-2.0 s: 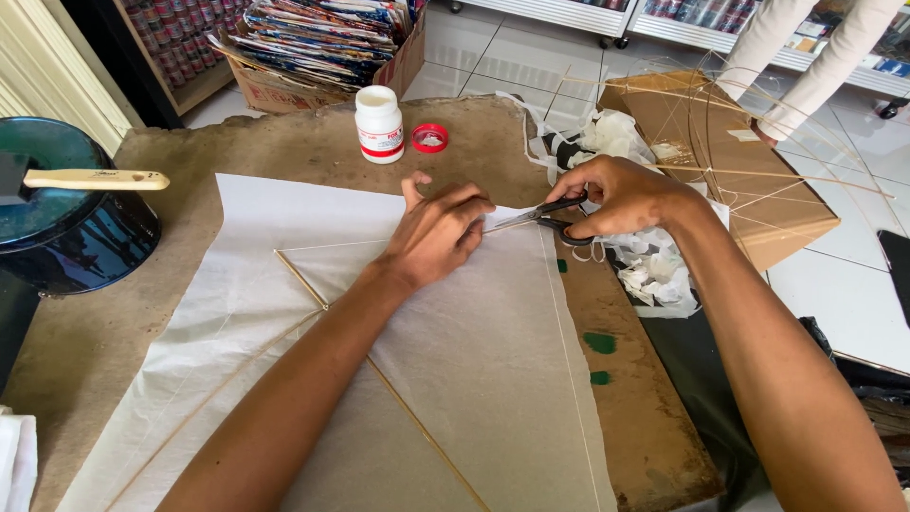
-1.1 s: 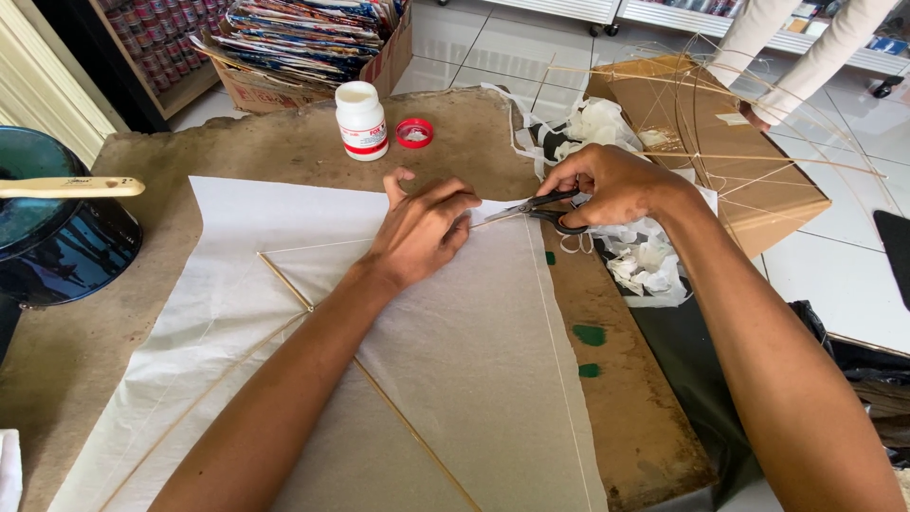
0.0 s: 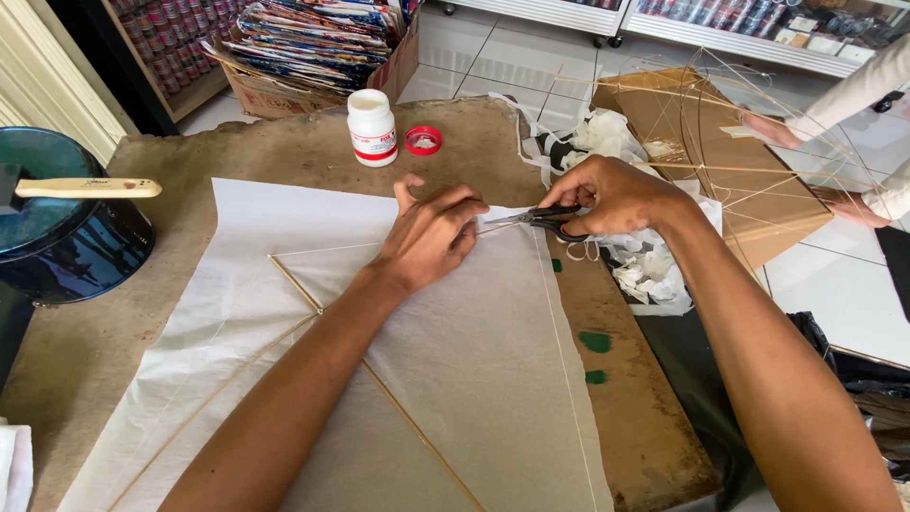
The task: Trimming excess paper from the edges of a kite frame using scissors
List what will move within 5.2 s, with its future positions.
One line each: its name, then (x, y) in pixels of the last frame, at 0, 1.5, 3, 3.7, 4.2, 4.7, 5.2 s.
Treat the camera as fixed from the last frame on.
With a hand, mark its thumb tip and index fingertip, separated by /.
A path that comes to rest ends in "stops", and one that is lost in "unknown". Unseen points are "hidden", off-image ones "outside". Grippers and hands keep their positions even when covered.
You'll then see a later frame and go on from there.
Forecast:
black-handled scissors: (532, 218) (521, 218) (506, 218) stops
left hand: (469, 225)/(482, 215) (466, 228)/(483, 215) (448, 230)/(484, 212) (463, 211)/(472, 204) stops
right hand: (567, 232)/(546, 209) (553, 231)/(531, 208) (531, 242)/(515, 210) (531, 241)/(515, 214) (532, 240)/(517, 212) (529, 241)/(514, 211) (522, 243)/(508, 208)

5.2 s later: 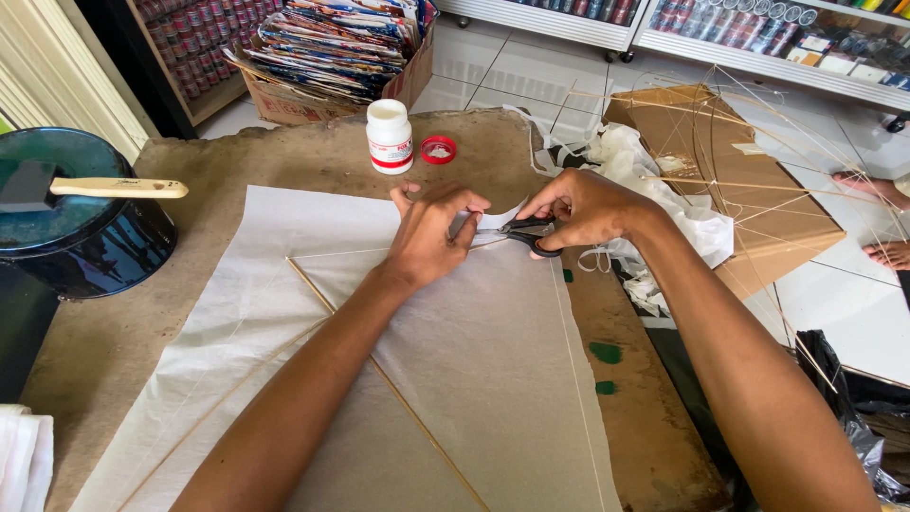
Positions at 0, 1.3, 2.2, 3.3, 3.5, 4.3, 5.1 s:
black-handled scissors: (513, 230) (509, 230) (501, 231) stops
left hand: (477, 215)/(485, 213) (479, 216)/(487, 212) (479, 216)/(487, 211) (437, 199)/(469, 188) (426, 188)/(458, 174) (408, 227)/(419, 213) (411, 236)/(419, 221)
right hand: (535, 253)/(521, 219) (534, 247)/(514, 221) (524, 251)/(503, 222) (517, 253)/(497, 224) (519, 254)/(500, 224) (520, 255)/(506, 227) (519, 253)/(504, 220)

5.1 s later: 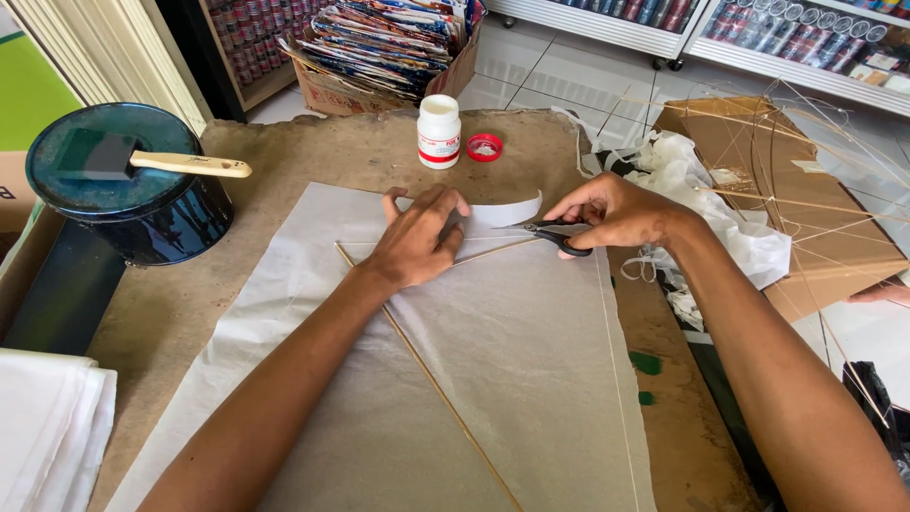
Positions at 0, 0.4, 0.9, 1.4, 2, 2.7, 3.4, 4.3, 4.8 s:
left hand: (455, 231)/(463, 216) (446, 227)/(468, 218) (453, 234)/(470, 213) (478, 252)/(472, 210) (481, 256)/(472, 205) stops
right hand: (562, 255)/(548, 221) (565, 256)/(548, 220) (558, 254)/(539, 220) (550, 248)/(532, 225) (567, 232)/(535, 214) (570, 239)/(536, 220) (571, 237)/(539, 216) (558, 241)/(528, 221) (554, 239)/(527, 220)

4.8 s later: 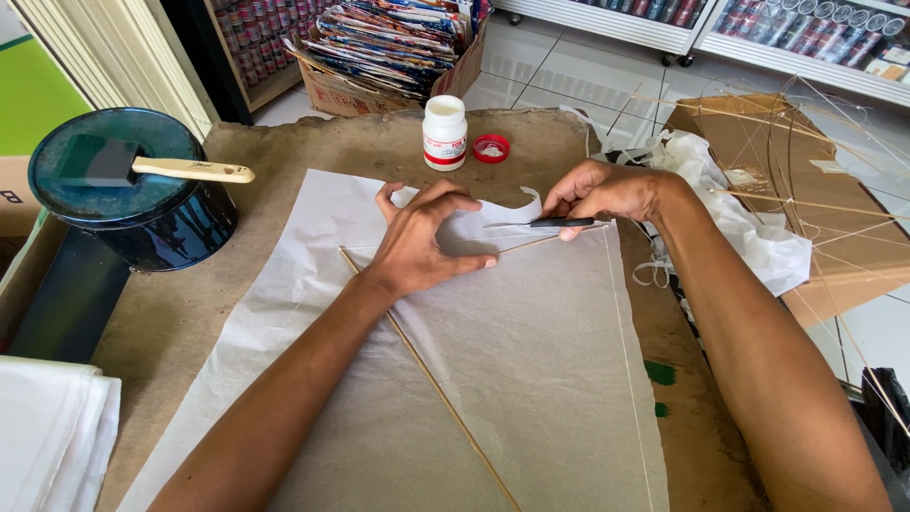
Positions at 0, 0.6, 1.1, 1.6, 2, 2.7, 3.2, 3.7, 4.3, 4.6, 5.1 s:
black-handled scissors: (539, 223) (533, 224) (530, 225) (532, 227) (532, 225) (527, 225) (525, 223) (529, 225) (521, 228) (512, 226) (510, 225)
left hand: (491, 260)/(479, 207) (491, 260)/(479, 208) (491, 262)/(479, 208) (469, 234)/(474, 207) (436, 216)/(454, 209) (435, 210)/(459, 204) stops
right hand: (563, 242)/(535, 223) (556, 246)/(528, 225) (552, 247)/(526, 224) (551, 246)/(532, 227) (552, 245)/(531, 225) (549, 243)/(530, 225) (544, 244)/(523, 228) (541, 241)/(522, 227) (533, 246)/(522, 233) (532, 246)/(514, 229) (528, 246)/(510, 230)

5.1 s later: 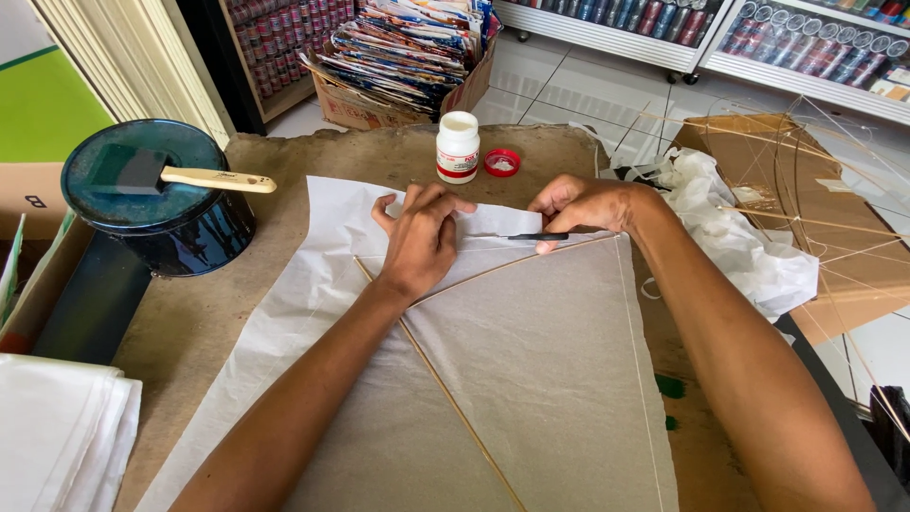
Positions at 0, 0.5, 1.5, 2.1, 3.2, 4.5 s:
black-handled scissors: (520, 236) (516, 236) (510, 239) (501, 236) (496, 236) (490, 237)
left hand: (446, 222)/(474, 215) (446, 221)/(475, 212) (445, 221)/(475, 212) (442, 212)/(464, 196) (406, 205)/(419, 192) (408, 202)/(420, 190)
right hand: (538, 257)/(521, 241) (534, 257)/(523, 243) (526, 256)/(510, 241) (516, 259)/(508, 243) (511, 254)/(504, 236) (511, 247)/(486, 236)

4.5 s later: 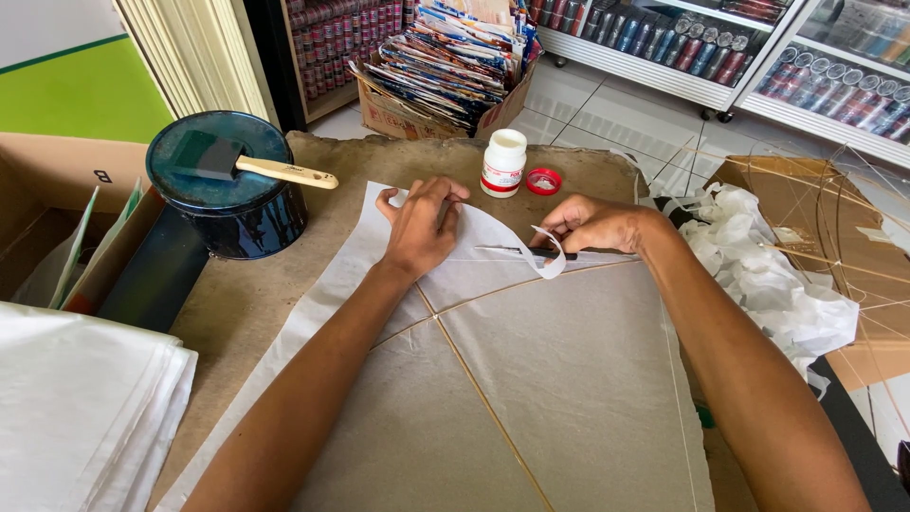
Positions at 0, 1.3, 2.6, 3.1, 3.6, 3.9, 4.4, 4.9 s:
black-handled scissors: (530, 250) (516, 250) stops
left hand: (454, 209)/(466, 199) (453, 210)/(465, 199) (453, 209)/(464, 197) (453, 208)/(463, 195) (453, 208)/(463, 194) (439, 203)/(452, 190) (412, 200)/(424, 196) (412, 203)/(423, 190)
right hand: (550, 262)/(526, 249) (534, 269)/(512, 252) (522, 268)/(504, 250) (515, 274)/(499, 254) (505, 275)/(496, 258) (505, 274)/(499, 260) (504, 272)/(506, 262) (504, 272)/(507, 260)

